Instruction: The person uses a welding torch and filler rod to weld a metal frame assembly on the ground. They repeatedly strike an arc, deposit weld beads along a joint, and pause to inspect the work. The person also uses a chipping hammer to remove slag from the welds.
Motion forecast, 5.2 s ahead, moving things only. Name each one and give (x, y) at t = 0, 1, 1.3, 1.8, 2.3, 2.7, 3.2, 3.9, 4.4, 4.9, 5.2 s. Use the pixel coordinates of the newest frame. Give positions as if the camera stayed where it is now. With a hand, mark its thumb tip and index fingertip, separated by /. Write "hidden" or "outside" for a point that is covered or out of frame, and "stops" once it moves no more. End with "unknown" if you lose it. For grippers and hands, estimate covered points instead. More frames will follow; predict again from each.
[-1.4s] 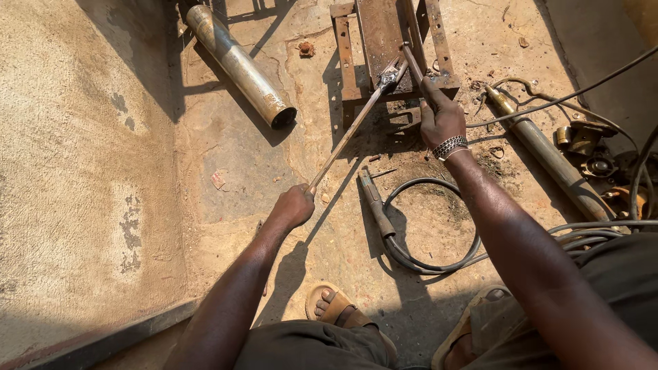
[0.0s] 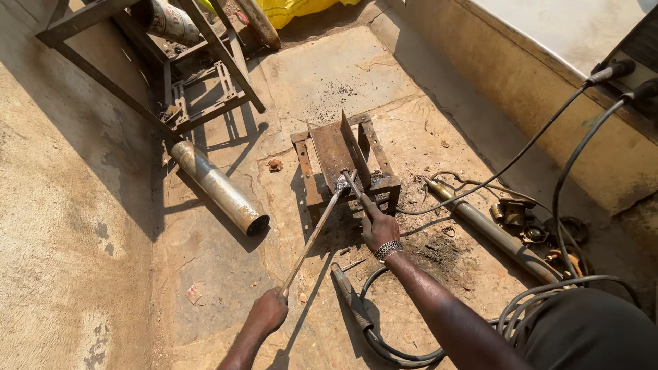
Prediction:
long metal rod with welded forked end: (303, 254) (301, 264) (301, 265) (300, 265) (299, 265) (299, 264) (300, 263) (299, 264) (292, 260) (300, 265) (311, 271)
short metal chipping bar: (356, 190) (364, 184) (368, 172) (364, 175) (366, 189) (359, 197) (362, 183) (392, 160) (384, 186) (390, 192) (371, 183)
left hand: (287, 289)/(284, 292) (286, 291)/(284, 295) (288, 290)/(285, 293) (286, 290)/(282, 294) (286, 290)/(280, 291) (286, 293)/(283, 301) (286, 293)/(283, 301) (287, 291)/(283, 300) (282, 287)/(273, 282) (294, 293)/(289, 276) (299, 307)/(298, 320)
right hand: (366, 214)/(365, 189) (372, 201)/(369, 184) (374, 196)/(369, 178) (377, 197)/(372, 183) (375, 203)/(371, 188) (375, 207)/(370, 189) (377, 199)/(368, 179) (384, 188)/(394, 161) (393, 208)/(392, 183) (399, 216)/(399, 194) (381, 200)/(378, 178)

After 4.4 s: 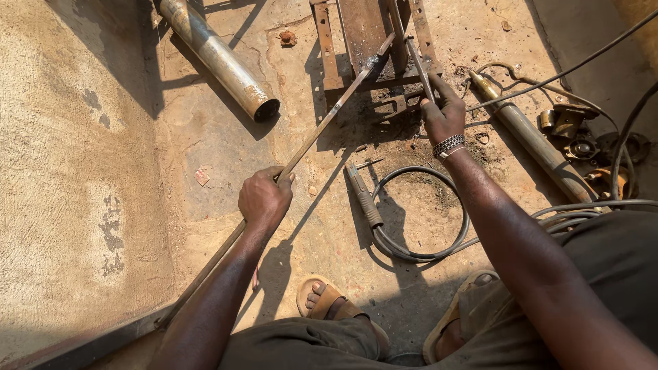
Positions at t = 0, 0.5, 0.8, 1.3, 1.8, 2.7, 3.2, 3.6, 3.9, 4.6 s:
long metal rod with welded forked end: (302, 150) (311, 157) (323, 165) (313, 167) (310, 168) (306, 165) (310, 165) (311, 164) (311, 162) (310, 153)
short metal chipping bar: (422, 72) (427, 81) (405, 66) (388, 91) (385, 89) (392, 89) (386, 94) (387, 89) (399, 77) (454, 175)
left hand: (291, 178)/(281, 171) (303, 185)/(299, 167) (307, 198)/(306, 210) (294, 201)/(291, 212) (295, 198)/(290, 204) (294, 194)/(289, 198) (297, 192)/(291, 203) (296, 186)/(291, 205) (296, 186)/(291, 207) (297, 181)/(291, 200)
right hand: (427, 101)/(432, 68) (431, 112)/(436, 84) (413, 90)/(416, 59) (404, 116)/(403, 90) (401, 108)/(402, 78) (407, 116)/(403, 95) (402, 105)/(400, 83) (395, 111)/(396, 88) (402, 104)/(405, 80) (471, 188)/(473, 163)

